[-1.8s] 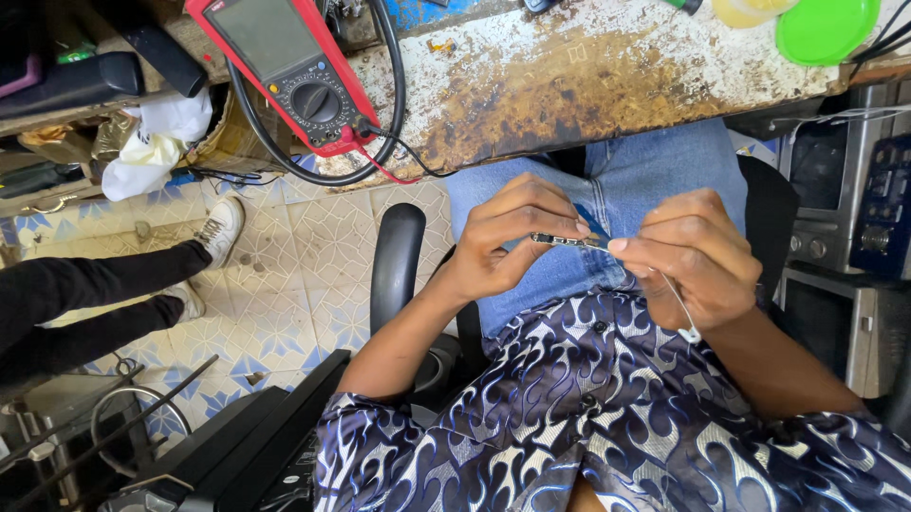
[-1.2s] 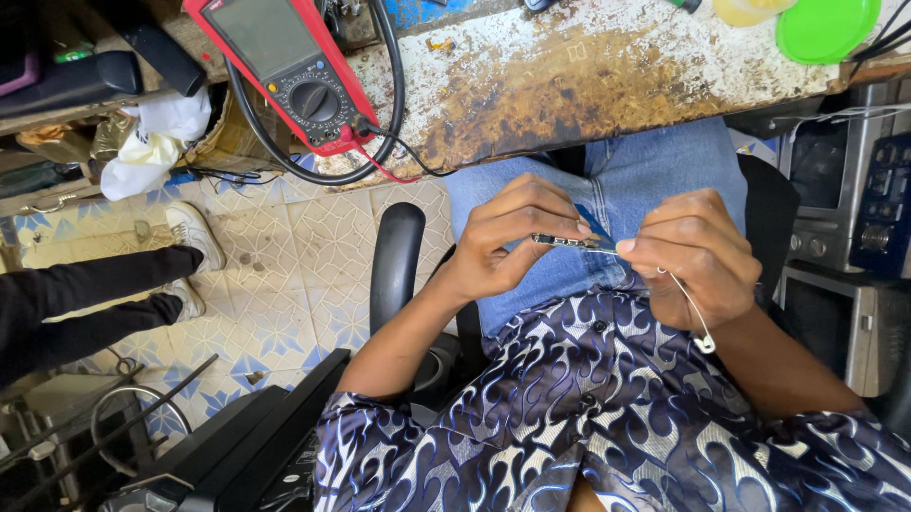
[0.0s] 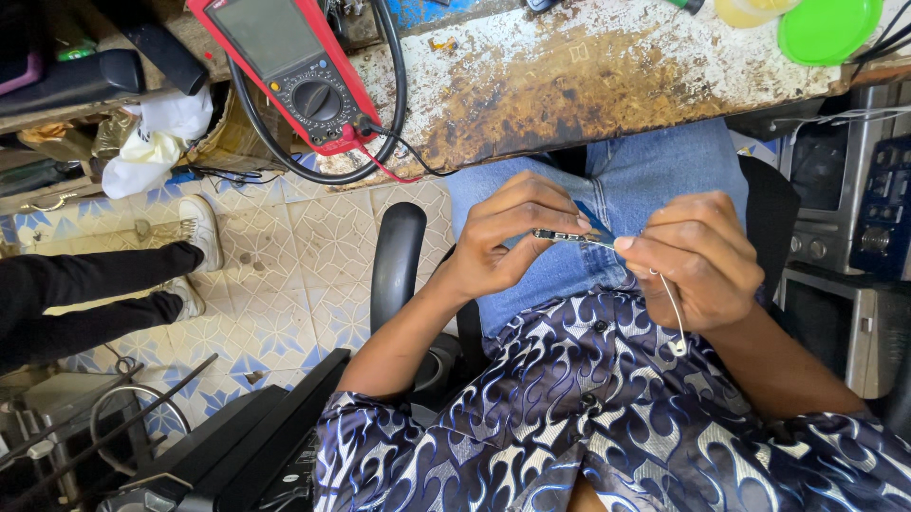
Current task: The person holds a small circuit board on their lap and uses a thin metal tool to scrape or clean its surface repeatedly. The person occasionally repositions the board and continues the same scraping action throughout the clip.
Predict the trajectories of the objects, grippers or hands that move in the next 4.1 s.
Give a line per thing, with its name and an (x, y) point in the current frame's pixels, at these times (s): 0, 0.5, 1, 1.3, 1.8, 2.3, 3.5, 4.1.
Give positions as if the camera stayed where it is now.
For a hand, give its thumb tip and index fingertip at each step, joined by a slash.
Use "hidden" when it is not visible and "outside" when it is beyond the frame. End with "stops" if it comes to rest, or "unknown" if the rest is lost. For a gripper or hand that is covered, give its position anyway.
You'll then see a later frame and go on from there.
small circuit board: (574, 236) (572, 237) (567, 245) (565, 246) (567, 234) (568, 235) (580, 220) (584, 210)
opened metal safety pin: (662, 277) (663, 274) (669, 269) (678, 270) (661, 275) (662, 281) (665, 241) (657, 244)
left hand: (554, 234)/(581, 230) (558, 232)/(583, 230) (553, 233)/(582, 237) (571, 246)/(588, 244) (570, 238)/(582, 237) (571, 240)/(582, 236) (558, 223)/(585, 213) (558, 215)/(586, 202)
right hand: (640, 257)/(624, 245) (639, 258)/(620, 244) (640, 265)/(615, 246) (633, 263)/(610, 259) (620, 260)/(611, 251) (618, 262)/(616, 250) (631, 227)/(616, 224) (623, 220)/(619, 213)

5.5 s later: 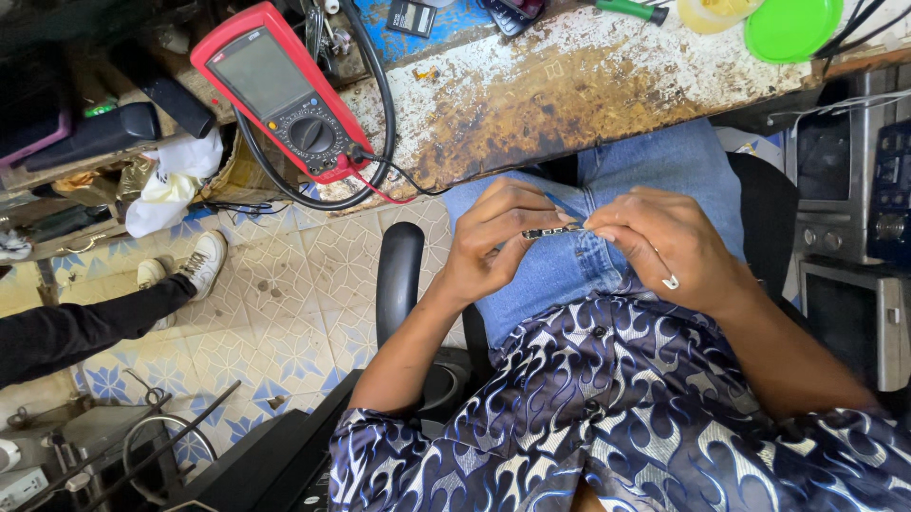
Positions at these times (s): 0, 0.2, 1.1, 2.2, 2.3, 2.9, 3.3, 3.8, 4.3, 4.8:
small circuit board: (552, 230) (555, 225) (551, 236) (549, 235) (549, 235) (553, 226) (536, 237) (542, 251) (545, 240) (545, 237)
opened metal safety pin: (645, 245) (636, 258) (646, 249) (641, 262) (641, 262) (648, 259) (649, 254) (645, 262) (651, 275) (638, 283)
left hand: (546, 227)/(568, 225) (546, 222)/(567, 220) (547, 229)/(568, 230) (550, 235)/(565, 231) (551, 237)/(566, 232) (541, 221)/(563, 220) (537, 238)/(548, 229) (539, 248)/(555, 243) (545, 236)/(561, 231) (546, 234)/(564, 228)
right hand: (601, 223)/(582, 226) (604, 228)/(586, 225) (602, 228)/(579, 227) (604, 239)/(583, 233) (604, 241)/(585, 234) (611, 233)/(595, 225) (607, 234)/(593, 227) (600, 246)/(591, 236) stops

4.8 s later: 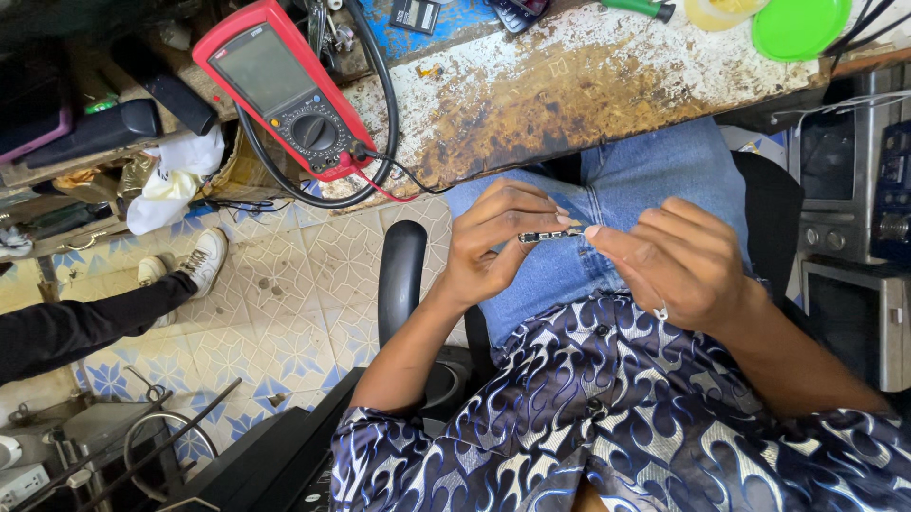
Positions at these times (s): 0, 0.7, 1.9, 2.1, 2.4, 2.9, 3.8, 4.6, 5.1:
small circuit board: (551, 235) (556, 234) (507, 177) (510, 183) (511, 186) (555, 223) (564, 311) (446, 255) (467, 262)
opened metal safety pin: (643, 282) (655, 275) (633, 192) (610, 144) (608, 102) (560, 80) stops
left hand: (551, 232)/(570, 226) (536, 225)/(568, 227) (507, 178)/(505, 168) (517, 186)/(516, 177) (514, 193)/(511, 174) (544, 233)/(555, 213) (552, 322)/(566, 303) (443, 260)/(450, 245) (468, 267)/(472, 259)
right hand: (606, 237)/(580, 234) (607, 244)/(594, 231) (603, 172)/(584, 154) (590, 123)/(582, 107) (585, 73)/(578, 68) (582, 67)/(570, 58) (593, 61)/(586, 53) (586, 53)/(586, 46) (582, 52)/(580, 46)

